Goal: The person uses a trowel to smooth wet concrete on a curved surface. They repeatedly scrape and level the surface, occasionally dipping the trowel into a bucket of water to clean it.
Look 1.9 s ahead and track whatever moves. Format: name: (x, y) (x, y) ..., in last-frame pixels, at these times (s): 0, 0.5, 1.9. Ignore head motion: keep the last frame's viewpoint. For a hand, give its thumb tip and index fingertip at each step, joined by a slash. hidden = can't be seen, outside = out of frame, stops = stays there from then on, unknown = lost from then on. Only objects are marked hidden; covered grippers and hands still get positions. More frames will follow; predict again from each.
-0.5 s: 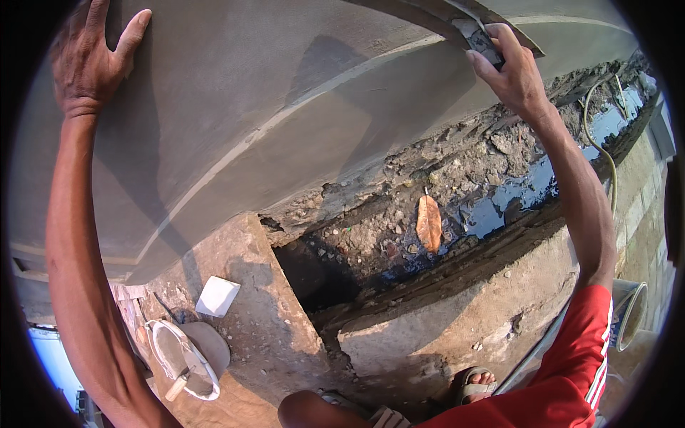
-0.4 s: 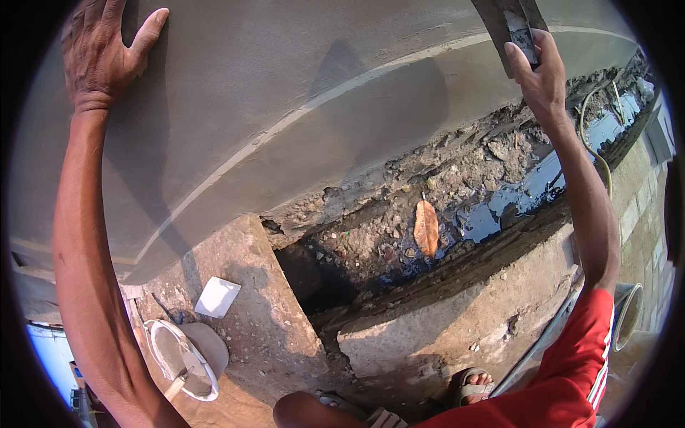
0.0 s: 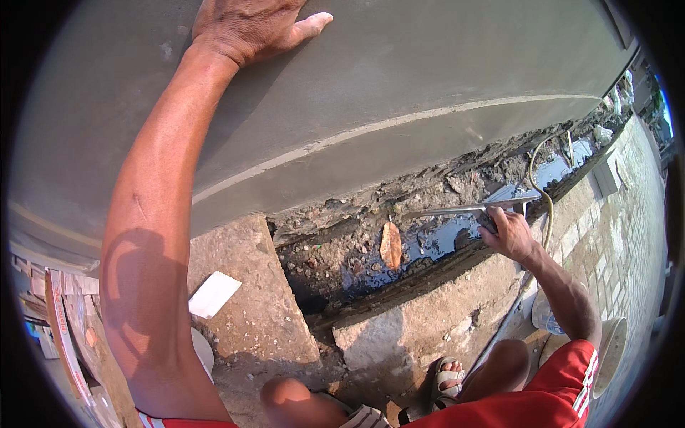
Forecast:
flat steel finishing trowel: (476, 210) (553, 273) (428, 231)
left hand: (331, 25)/outside (350, 25)/outside (324, 192)/(286, 174)
right hand: (482, 231)/(488, 212) (547, 308)/(564, 286) (446, 248)/(440, 223)

